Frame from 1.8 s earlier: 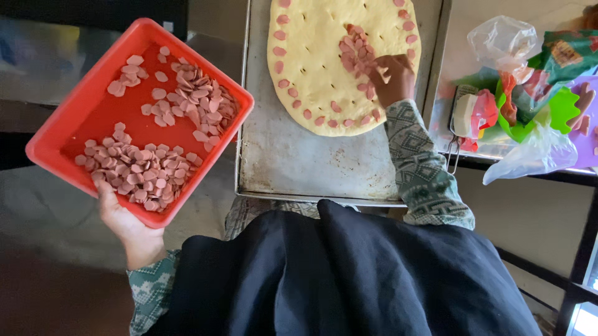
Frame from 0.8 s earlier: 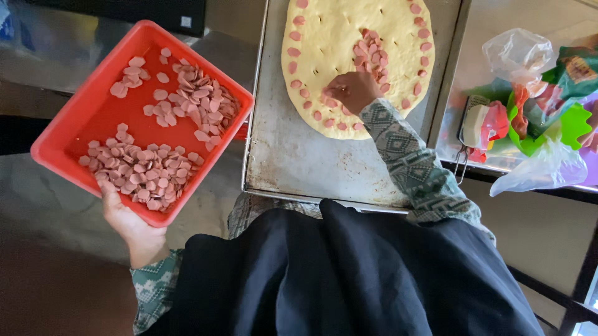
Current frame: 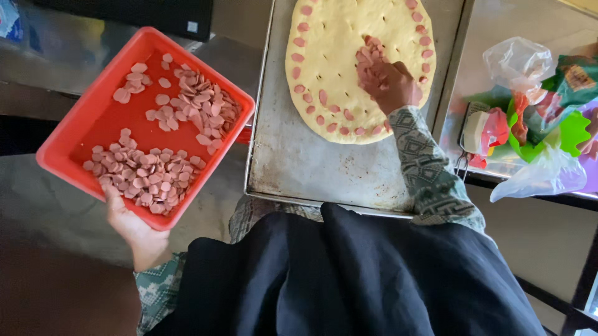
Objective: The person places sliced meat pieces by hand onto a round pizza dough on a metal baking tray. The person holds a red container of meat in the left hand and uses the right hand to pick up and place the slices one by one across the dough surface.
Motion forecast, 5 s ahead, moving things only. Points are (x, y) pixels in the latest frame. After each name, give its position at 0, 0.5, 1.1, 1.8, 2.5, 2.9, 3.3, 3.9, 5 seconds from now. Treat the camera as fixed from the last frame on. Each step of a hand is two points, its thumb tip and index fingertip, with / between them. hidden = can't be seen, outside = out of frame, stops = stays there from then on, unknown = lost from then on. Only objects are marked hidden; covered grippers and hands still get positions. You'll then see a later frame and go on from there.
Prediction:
red plastic container of meat slices: (147, 128) (148, 132) (139, 141) (139, 143) (138, 144) (139, 142) (141, 137) (134, 144) (131, 150)
pink meat slice: hidden (333, 70) (318, 80) stops
pink meat slice: hidden hidden hidden hidden hidden hidden (370, 43) (314, 40) (313, 43)
left hand: (106, 183)/(118, 152) (109, 187)/(118, 156) (101, 199)/(108, 167) (100, 200)/(113, 170) (99, 201)/(109, 169) (99, 196)/(113, 167) (102, 194)/(112, 163) (97, 203)/(107, 173) (92, 205)/(103, 174)
right hand: (363, 80)/(373, 70) (337, 74)/(332, 69) (322, 68)/(321, 72) (305, 71)/(306, 72) (316, 44)/(318, 37) (367, 51)/(366, 39) (374, 38)/(369, 38) (321, 34)/(317, 30) (315, 20)/(315, 23)

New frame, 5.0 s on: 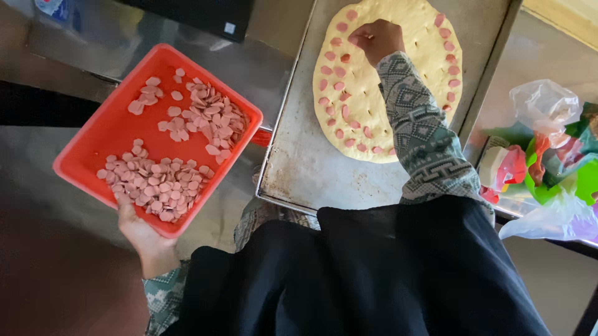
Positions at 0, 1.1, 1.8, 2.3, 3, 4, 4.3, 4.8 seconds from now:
red plastic container of meat slices: (160, 140) (182, 125) (173, 140) (195, 115) (170, 137) (175, 128) (178, 125) (187, 118)
left hand: (117, 190)/(129, 159) (139, 172)/(153, 142) (133, 186)/(141, 158) (140, 131)/(174, 131) (131, 179)/(141, 160) (135, 169)/(146, 148) (137, 166)/(150, 150) (146, 156)/(157, 135)
right hand: (351, 36)/(350, 38) (385, 66)/(388, 68) (403, 13)/(407, 19) (393, 82)/(395, 78) outside/(391, 1) outside outside/(442, 11) (416, 58)/(417, 59)

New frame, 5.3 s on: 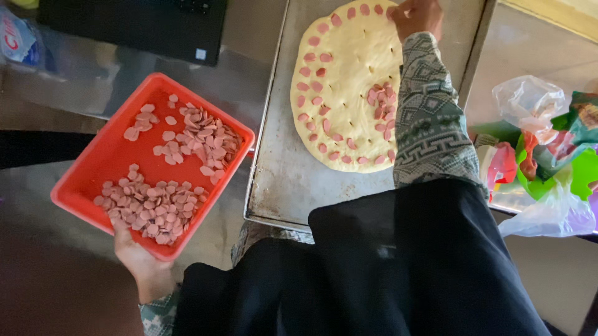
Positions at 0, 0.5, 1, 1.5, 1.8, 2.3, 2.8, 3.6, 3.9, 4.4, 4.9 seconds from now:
red plastic container of meat slices: (155, 165) (156, 158) (161, 161) (155, 159) (162, 159) (163, 160) (168, 158) (175, 153) (169, 155) (156, 167) (145, 173)
left hand: (115, 217)/(126, 190) (117, 206)/(130, 177) (120, 208)/(132, 186) (116, 207)/(125, 183) (120, 212)/(129, 178) (122, 211)/(129, 176) (125, 210)/(130, 176) (131, 204)/(140, 174) (125, 206)/(135, 177) (115, 224)/(128, 191) (105, 229)/(119, 197)
right hand: (389, 9)/(393, 14) (381, 86)/(383, 85) (407, 11)/(401, 20) (382, 105)/(395, 91) (404, 92)/(400, 91) (375, 143)/(378, 145) (388, 144)/(396, 137) (385, 131)/(393, 129) (381, 135)/(390, 132) (339, 52)/(345, 56) (385, 93)/(386, 92)

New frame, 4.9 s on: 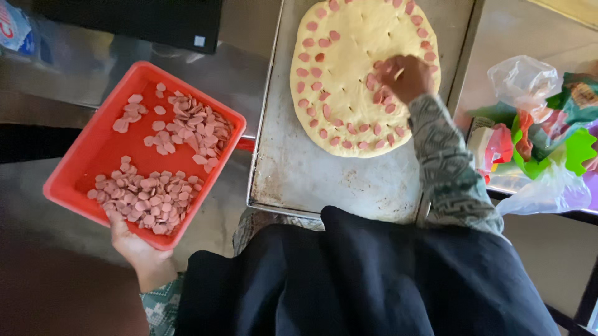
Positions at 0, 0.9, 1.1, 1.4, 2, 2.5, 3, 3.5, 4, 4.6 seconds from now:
red plastic container of meat slices: (147, 154) (166, 140) (164, 143) (162, 143) (172, 135) (165, 145) (164, 149) (174, 136) (183, 127) (189, 131)
left hand: (109, 207)/(120, 179) (126, 190)/(134, 162) (126, 198)/(130, 164) (125, 196)/(132, 165) (120, 164)/(145, 155) (127, 196)/(132, 167) (125, 199)/(135, 171) (135, 188)/(141, 157) (146, 177)/(143, 147) (150, 179)/(151, 147)
right hand: (383, 73)/(384, 72) (348, 23)/(359, 29) (339, 20)/(348, 26) (390, 47)/(391, 49) (389, 89)/(390, 84) (369, 8)/(367, 4) (378, 8)/(375, 8) (390, 62)/(389, 59) (401, 33)/(396, 35) (390, 49)/(394, 49)

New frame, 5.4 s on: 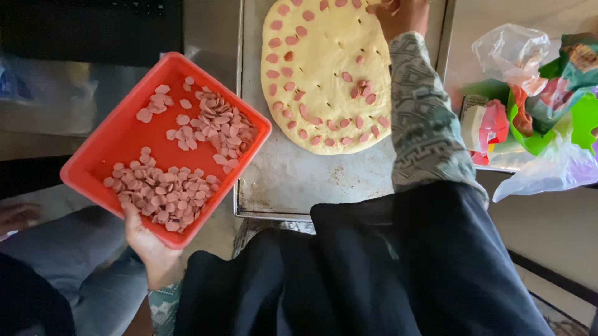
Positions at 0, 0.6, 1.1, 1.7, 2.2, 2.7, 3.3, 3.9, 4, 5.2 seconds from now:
red plastic container of meat slices: (168, 149) (177, 146) (181, 146) (184, 139) (185, 142) (185, 142) (192, 138) (199, 142) (200, 140) (195, 145)
left hand: (127, 201)/(135, 168) (135, 195)/(148, 164) (138, 194)/(153, 163) (142, 190)/(151, 160) (143, 190)/(154, 159) (144, 189)/(156, 158) (148, 187)/(155, 159) (154, 190)/(164, 157) (155, 190)/(162, 157) (149, 194)/(157, 161)
right hand: (373, 7)/(387, 11) (380, 43)/(375, 43) (379, 51)/(379, 57) (372, 90)/(378, 87) (401, 29)/(399, 31) (401, 43)/(411, 60) (367, 94)/(372, 93) (403, 70)/(401, 69) (404, 68)/(407, 65) (357, 102)/(361, 98)

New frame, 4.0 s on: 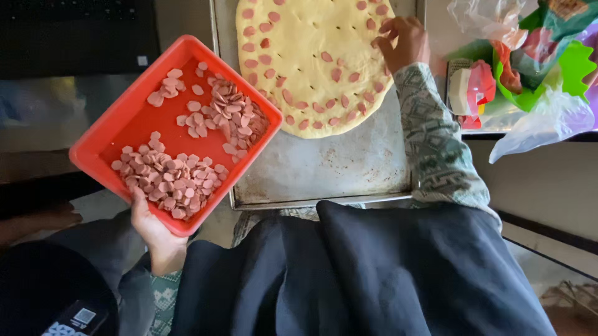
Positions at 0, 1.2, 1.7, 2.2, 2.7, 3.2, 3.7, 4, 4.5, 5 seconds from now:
red plastic container of meat slices: (178, 134) (173, 139) (172, 138) (177, 133) (174, 135) (200, 123) (232, 127) (232, 128) (197, 127) (190, 132)
left hand: (136, 186)/(144, 156) (131, 191)/(138, 160) (131, 191)/(133, 159) (134, 184)/(139, 156) (134, 184)/(140, 157) (146, 155)/(168, 140) (180, 157)/(198, 142) (181, 169)/(196, 138) (149, 176)/(159, 148) (144, 179)/(151, 151)
right hand: (377, 41)/(379, 37) (334, 81)/(338, 76) (375, 72)/(378, 70) (339, 73)/(347, 63) (363, 78)/(362, 81) (307, 102)/(302, 93) (286, 118)/(289, 116) (336, 85)/(324, 87) (365, 74)/(366, 78) (362, 61)/(376, 67)

